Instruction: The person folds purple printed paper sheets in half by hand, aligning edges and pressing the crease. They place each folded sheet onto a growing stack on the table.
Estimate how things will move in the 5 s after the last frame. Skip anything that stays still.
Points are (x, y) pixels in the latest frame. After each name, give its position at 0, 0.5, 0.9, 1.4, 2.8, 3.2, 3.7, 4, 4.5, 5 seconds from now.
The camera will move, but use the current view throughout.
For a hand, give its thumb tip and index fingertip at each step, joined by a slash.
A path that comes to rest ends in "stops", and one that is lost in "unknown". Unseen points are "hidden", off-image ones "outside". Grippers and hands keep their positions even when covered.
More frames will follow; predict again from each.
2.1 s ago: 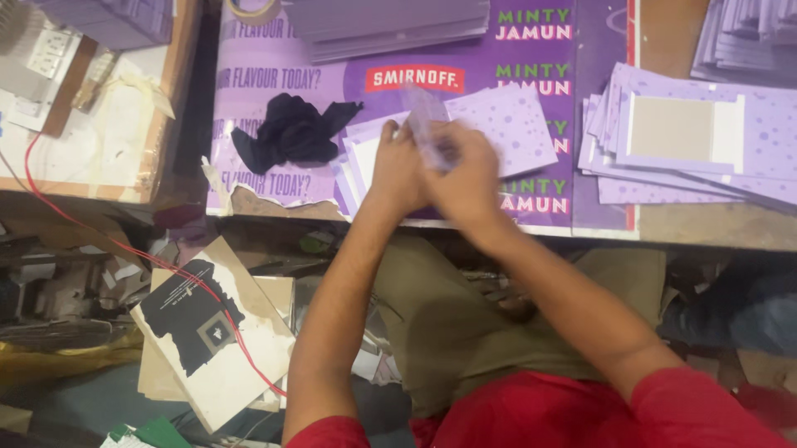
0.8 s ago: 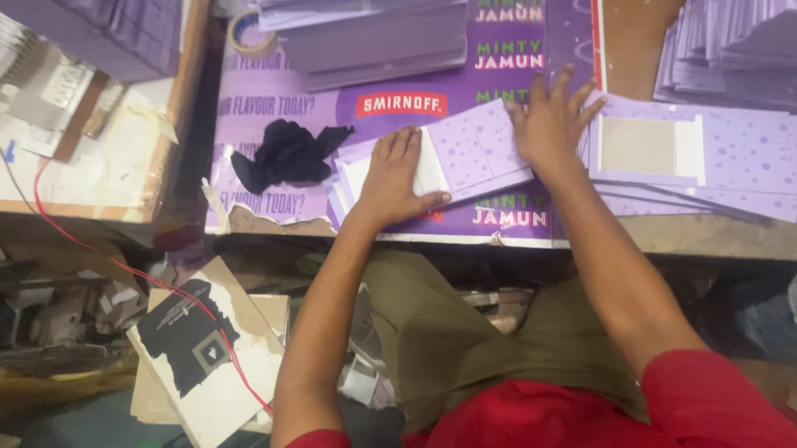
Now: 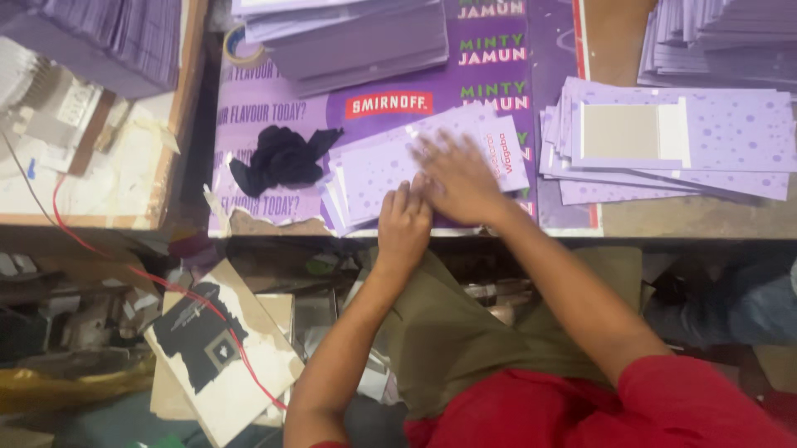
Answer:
purple dotted paper sheet: (426, 162) (411, 159) outside (317, 1) hidden hidden hidden hidden hidden hidden
purple dotted paper sheet: hidden hidden (429, 192) (418, 193) (418, 170) (395, 171) (402, 174) (403, 174) (390, 179) (388, 176)
left hand: (422, 214)/(422, 192) (359, 151)/(369, 132) outside (441, 230)/(408, 163) (435, 215)/(409, 149) (415, 211)/(409, 162) (418, 213)/(408, 159) (418, 218)/(416, 172) (424, 222)/(418, 166) (425, 215)/(415, 157)
right hand: (420, 182)/(412, 147) (524, 106)/(526, 90) (483, 194)/(512, 164) (469, 197)/(504, 166) (476, 148)/(479, 126) (372, 225)/(364, 187) (423, 190)/(431, 139) (421, 199)/(438, 148) (418, 210)/(407, 173) (424, 209)/(417, 171)

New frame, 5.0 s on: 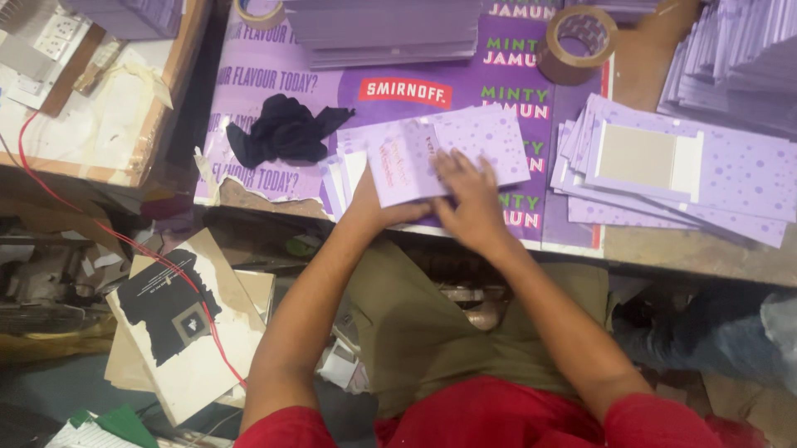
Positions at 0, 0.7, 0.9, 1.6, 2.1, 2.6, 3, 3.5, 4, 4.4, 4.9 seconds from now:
purple dotted paper sheet: (405, 162) (431, 159) stops
left hand: (439, 206)/(436, 146) (444, 206)/(441, 140) (449, 207)/(439, 138) (444, 204)/(416, 133) stops
right hand: (438, 200)/(436, 160) (489, 175)/(513, 154) (491, 170)/(494, 172) (439, 131)/(438, 122) (437, 127)/(438, 123) (451, 161)/(459, 157) (436, 123)/(448, 121) (450, 174)/(461, 173) (454, 188)/(461, 191) (511, 159)/(530, 139) (479, 173)/(484, 151)

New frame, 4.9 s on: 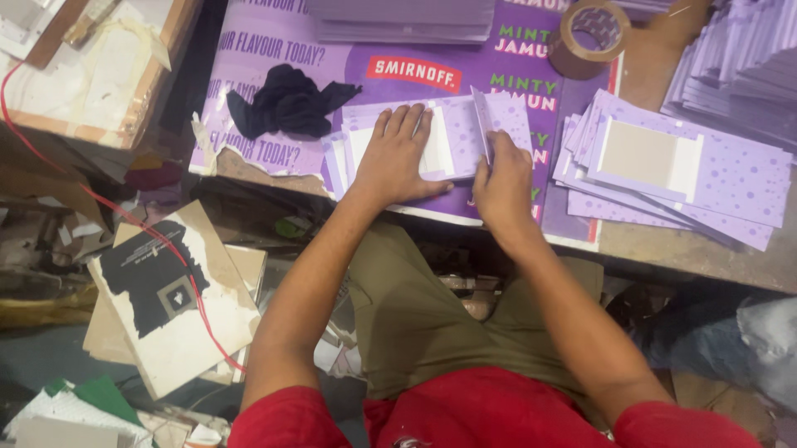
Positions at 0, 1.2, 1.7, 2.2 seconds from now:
purple dotted paper sheet: (436, 141) outside hidden hidden
purple dotted paper sheet: hidden (452, 139) (440, 134) (431, 139)
left hand: (448, 188)/(422, 112) outside (453, 151)/(437, 93) (444, 161)/(416, 105)
right hand: (486, 159)/(493, 137) (505, 153)/(548, 130) (494, 149)/(524, 122) (488, 138)/(509, 108)

